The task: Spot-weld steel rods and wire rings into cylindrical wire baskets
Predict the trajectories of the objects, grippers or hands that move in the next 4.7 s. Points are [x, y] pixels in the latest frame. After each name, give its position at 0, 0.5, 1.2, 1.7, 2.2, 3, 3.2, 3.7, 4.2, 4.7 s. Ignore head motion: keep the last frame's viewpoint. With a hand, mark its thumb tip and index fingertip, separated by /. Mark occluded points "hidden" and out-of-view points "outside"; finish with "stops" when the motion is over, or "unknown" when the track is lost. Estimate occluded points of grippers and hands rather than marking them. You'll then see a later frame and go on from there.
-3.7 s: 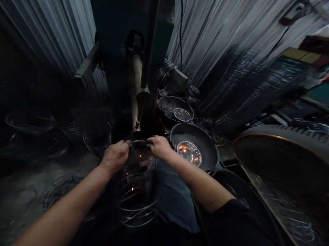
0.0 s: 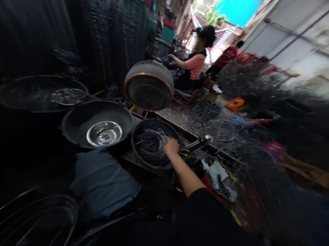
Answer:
yellow-handled pliers: hidden hidden [78, 223] [50, 233] outside [158, 158] [159, 159] [161, 164] stops

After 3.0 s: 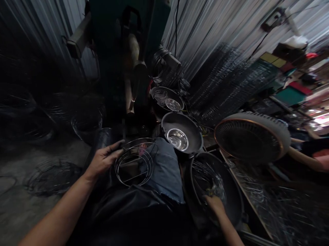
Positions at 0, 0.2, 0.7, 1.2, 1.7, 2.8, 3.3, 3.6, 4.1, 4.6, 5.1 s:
cylindrical wire basket: [134, 164] [137, 165] [137, 163] [139, 167] [138, 169] [136, 165] [134, 165] [133, 164] [131, 168] [137, 156] [138, 159]
yellow-handled pliers: [210, 193] [209, 195] [208, 200] stops
left hand: [122, 150]/[122, 142] [114, 142]/[116, 141] [127, 162]/[126, 158] [142, 155]/[139, 151] [125, 170]/[128, 161] [125, 175]/[126, 172] [125, 175]/[127, 170] [126, 175]/[127, 171] [119, 157]/[116, 144] [127, 134]/[125, 125] [121, 147]/[121, 139]
right hand: [204, 189]/[204, 190] [196, 177]/[198, 175] [158, 145]/[155, 142] [145, 154]/[144, 152] [144, 153]/[147, 147] [140, 158]/[153, 140] [136, 159]/[149, 142] unknown

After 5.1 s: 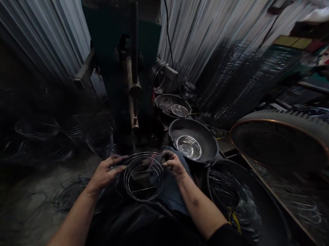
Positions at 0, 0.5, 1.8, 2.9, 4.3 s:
cylindrical wire basket: [143, 178] [143, 177] [142, 178] [139, 161] [140, 171]
left hand: [126, 166]/[126, 155] [129, 164]/[129, 158] [133, 162]/[132, 157] [123, 147]/[127, 139] [124, 122]/[126, 123]
right hand: [163, 162]/[163, 155] [156, 155]/[156, 151] [155, 156]/[157, 154] [151, 141]/[150, 140] [144, 122]/[144, 120]

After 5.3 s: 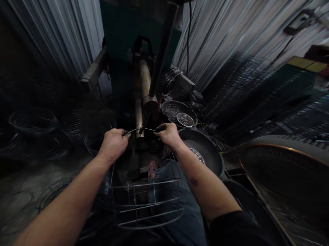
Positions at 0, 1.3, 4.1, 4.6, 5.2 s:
cylindrical wire basket: [147, 191] [149, 187] hidden [141, 166] [130, 158]
short steel rod: hidden hidden [192, 157] [198, 176] [153, 151]
right hand: [153, 133]/[154, 131] [153, 133]/[154, 132] [191, 155]/[192, 157] [197, 177]/[197, 175] [154, 152]/[154, 154]

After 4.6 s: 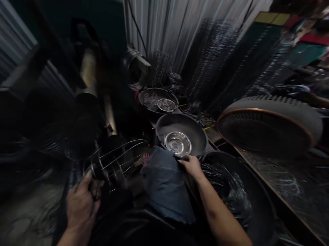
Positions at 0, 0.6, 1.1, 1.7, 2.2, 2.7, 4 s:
cylindrical wire basket: [111, 167] [93, 163] [104, 162] [104, 167] [98, 155] [90, 147] [81, 152]
short steel rod: [178, 158] [117, 149] [112, 149] [116, 155] [112, 141] [104, 131] hidden
left hand: [91, 171]/[95, 178] [81, 172]/[82, 172] [86, 169]/[79, 164] [109, 167]/[110, 156] [104, 152]/[104, 144] [98, 142]/[97, 137] [96, 136]/[94, 137]
right hand: [177, 159]/[178, 157] [117, 151]/[120, 151] [112, 149]/[116, 151] [116, 156]/[119, 159] [111, 142]/[116, 144] [106, 132]/[109, 132] [97, 158]/[94, 162]

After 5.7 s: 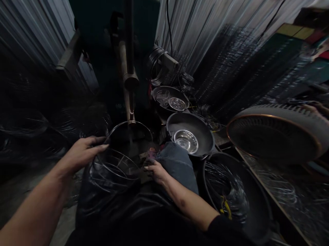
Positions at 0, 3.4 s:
cylindrical wire basket: [119, 164] [41, 203]
left hand: [110, 146]/[109, 142] [57, 225]/[62, 220]

